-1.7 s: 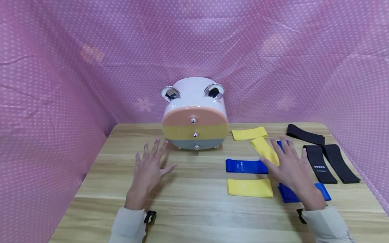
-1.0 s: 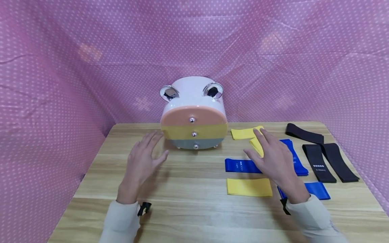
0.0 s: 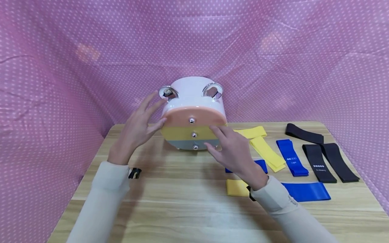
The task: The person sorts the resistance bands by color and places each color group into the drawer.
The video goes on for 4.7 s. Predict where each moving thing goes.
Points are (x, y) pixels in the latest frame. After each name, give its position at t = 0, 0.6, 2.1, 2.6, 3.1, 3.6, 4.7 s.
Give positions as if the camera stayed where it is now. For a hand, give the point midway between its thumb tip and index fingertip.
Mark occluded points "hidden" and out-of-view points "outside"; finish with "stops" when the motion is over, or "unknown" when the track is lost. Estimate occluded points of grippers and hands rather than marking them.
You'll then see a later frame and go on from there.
peach pink drawer: (193, 117) (193, 117) (192, 116) (192, 121) (193, 127) (192, 132) (192, 135)
left hand: (163, 109) (169, 96) stops
right hand: (205, 135) (191, 128) (184, 122) (186, 128) (185, 139) (185, 146) (183, 152)

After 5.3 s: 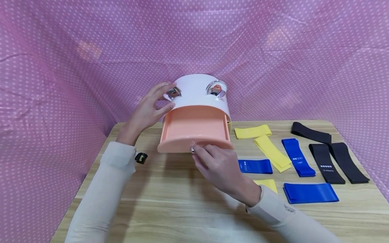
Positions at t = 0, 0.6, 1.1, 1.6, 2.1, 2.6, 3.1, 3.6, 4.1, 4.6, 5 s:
blue resistance band: (253, 166) (253, 166) (253, 166) (253, 166) (253, 166) (250, 166) (250, 166) (250, 165) (253, 155) (260, 136) (254, 125)
right hand: (189, 153) (229, 150) (249, 151) (260, 156) (264, 160) (264, 163) (263, 165) (260, 158) (258, 150) (263, 131) (260, 115)

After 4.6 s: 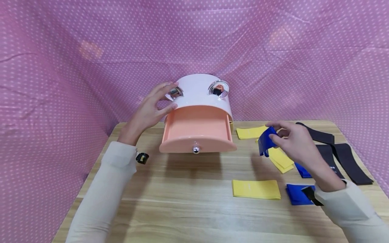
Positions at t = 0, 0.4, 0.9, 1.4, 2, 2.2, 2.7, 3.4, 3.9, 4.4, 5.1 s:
blue resistance band: (266, 140) (260, 129) (239, 112) (206, 108) (175, 116) (170, 116) (187, 126) (193, 130) (198, 129) stops
right hand: (265, 132) (263, 116) (239, 94) (200, 93) (166, 100) (165, 101) (188, 108) (204, 121) (212, 119) (218, 116) (210, 135)

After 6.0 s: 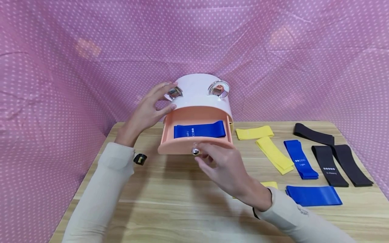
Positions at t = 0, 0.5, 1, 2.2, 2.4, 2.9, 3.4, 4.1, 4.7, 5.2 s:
blue resistance band: (314, 196) (314, 196) (314, 196) (314, 196) (313, 193) (313, 195) (310, 191) (302, 168) (277, 140) (252, 110)
right hand: (192, 155) (203, 161) (250, 175) (328, 190) (327, 190) (328, 190) (319, 182) (303, 158) (282, 128) (250, 97)

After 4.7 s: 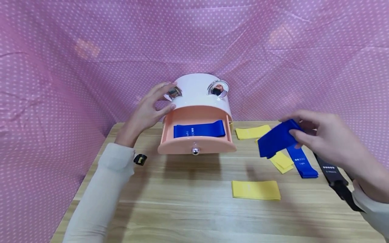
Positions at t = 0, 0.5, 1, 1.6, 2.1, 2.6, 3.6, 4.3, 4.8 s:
blue resistance band: (279, 138) (253, 109) (206, 108) (175, 114) (190, 127) (196, 127) (198, 127) stops
right hand: (282, 127) (250, 96) (201, 96) (171, 101) (198, 115) (209, 118) (212, 120) (228, 113) (259, 119)

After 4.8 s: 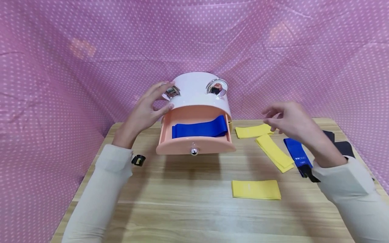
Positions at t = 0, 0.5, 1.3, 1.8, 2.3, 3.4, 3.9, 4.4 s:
blue resistance band: (298, 156) (298, 156) (298, 156) (300, 157) (299, 157) (302, 135) (294, 126) (276, 115)
right hand: (259, 119) (282, 128) (289, 137) (289, 140) (291, 142) (298, 121) (292, 111) (278, 98)

